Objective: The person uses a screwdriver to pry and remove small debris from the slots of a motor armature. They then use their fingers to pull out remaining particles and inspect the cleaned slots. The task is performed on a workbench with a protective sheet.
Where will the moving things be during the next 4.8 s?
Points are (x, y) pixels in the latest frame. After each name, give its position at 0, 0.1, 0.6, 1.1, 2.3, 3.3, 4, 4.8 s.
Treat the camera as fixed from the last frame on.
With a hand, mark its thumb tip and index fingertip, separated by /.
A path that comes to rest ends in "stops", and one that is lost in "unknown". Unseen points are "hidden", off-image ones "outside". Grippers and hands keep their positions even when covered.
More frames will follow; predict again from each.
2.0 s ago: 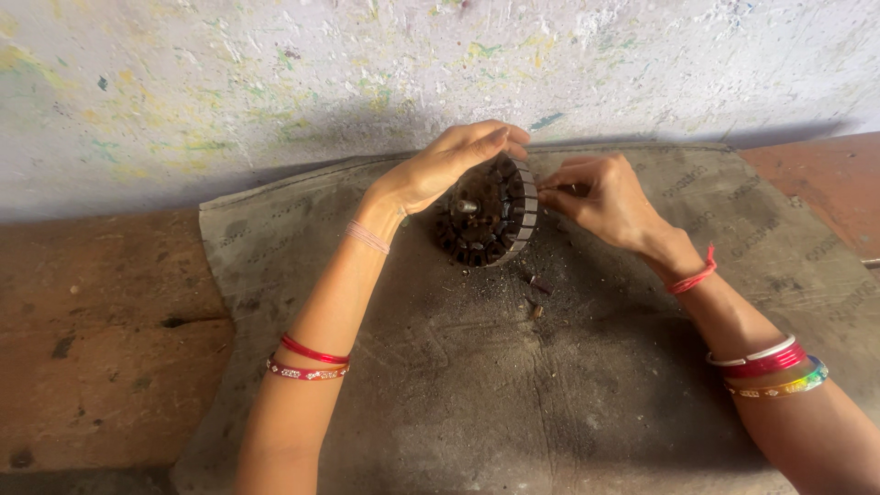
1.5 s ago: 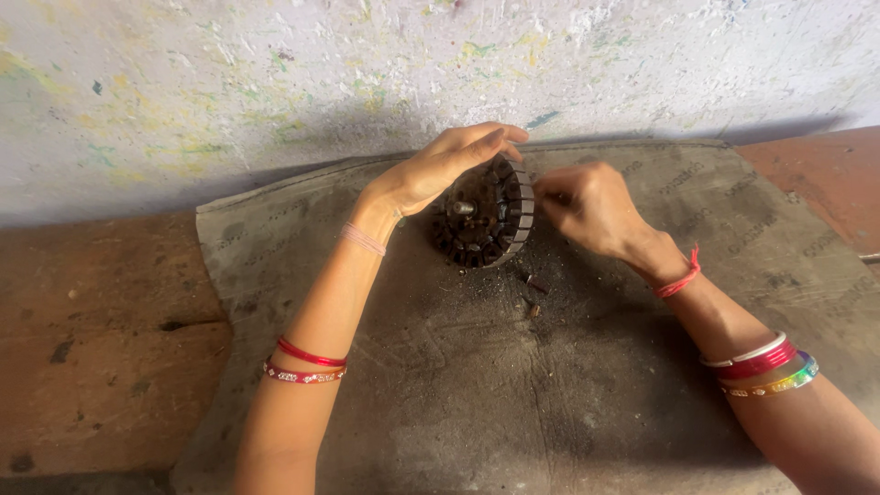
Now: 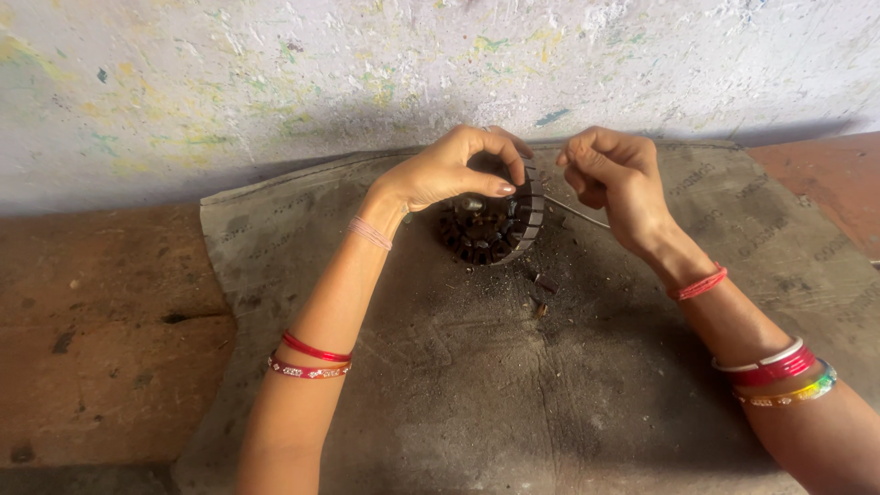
left hand: (511, 195)/(513, 185) (509, 197)/(508, 186) (508, 192)/(517, 152) (512, 207)/(532, 160) (514, 203)/(535, 167) (511, 204)/(534, 163) (512, 171)/(533, 158) (496, 184)/(511, 181)
right hand: (579, 144)/(565, 165) (572, 146)/(563, 165) (551, 168)/(549, 165) (547, 162)/(544, 160) (551, 161)/(542, 166) (549, 196)/(542, 191) (554, 177)/(546, 173) (542, 189)/(532, 173)

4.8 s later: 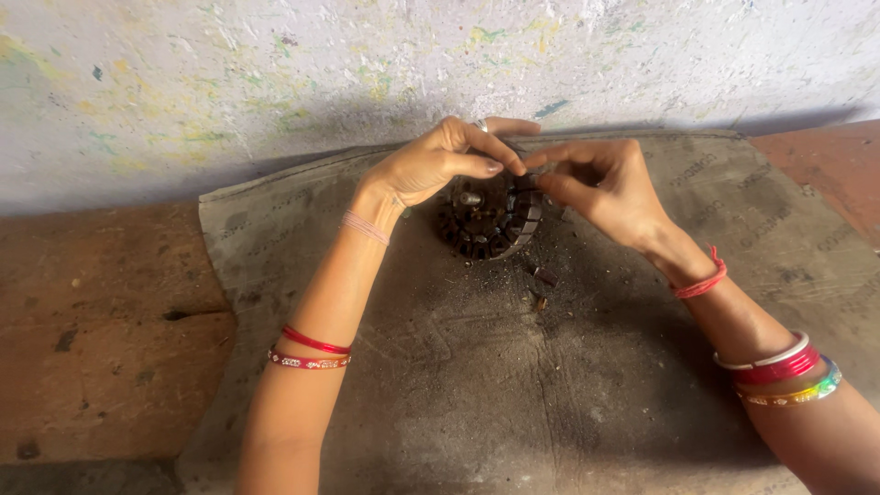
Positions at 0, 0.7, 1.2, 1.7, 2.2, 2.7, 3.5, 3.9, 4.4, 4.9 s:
thin winding wire strand: (531, 173) (552, 158) (567, 147) (566, 159) (534, 117) (554, 145) (565, 154) (548, 127) (567, 143) (565, 146)
left hand: (498, 178)/(513, 175) (511, 191)/(535, 157) (543, 130)/(549, 125) (562, 143)/(550, 114) (522, 103)/(528, 109) (549, 137)/(551, 141) (561, 161)/(564, 159) (550, 127)/(551, 120) (563, 150)/(576, 127) (559, 157)/(572, 135)
right hand: (545, 183)/(535, 166) (594, 157)/(605, 178) (614, 99)/(561, 124) (653, 109)/(557, 88) (554, 168)/(582, 96) (537, 176)/(552, 113) (598, 120)/(606, 95) (540, 188)/(530, 176) (583, 138)/(574, 135) (581, 144)/(581, 144)

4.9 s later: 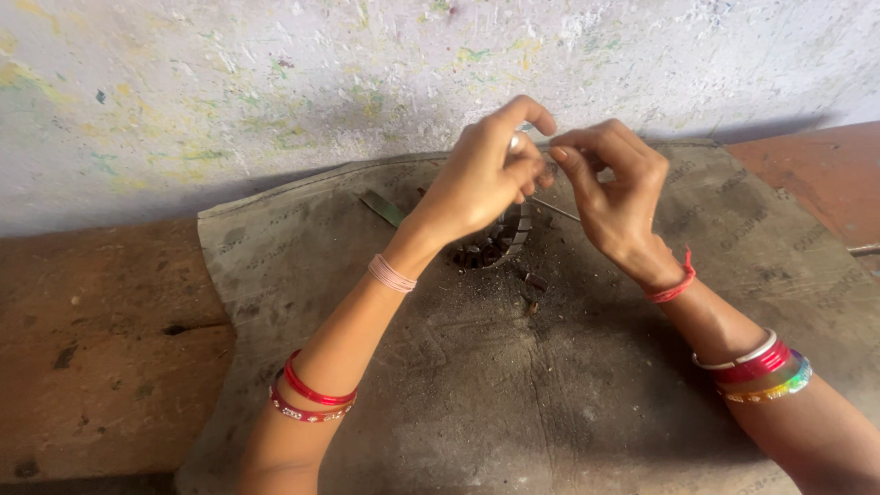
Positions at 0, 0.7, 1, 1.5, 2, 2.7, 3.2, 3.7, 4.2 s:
thin winding wire strand: (545, 146) (531, 151) (519, 137) (499, 126) (493, 136) (491, 124) (505, 124) (510, 130) (513, 132)
left hand: (539, 157)/(551, 136) (524, 150)/(525, 131) (501, 141)/(503, 129) (486, 130)/(467, 125) (490, 133)/(476, 136) (483, 125)/(477, 130) (494, 122)/(477, 126) stops
right hand: (561, 144)/(561, 144) (542, 164)/(531, 155) (511, 141)/(534, 111) (527, 155)/(478, 121) (512, 147)/(519, 156) (501, 152)/(492, 153) (518, 159)/(525, 177) (529, 141)/(526, 151) (527, 130)/(520, 138)

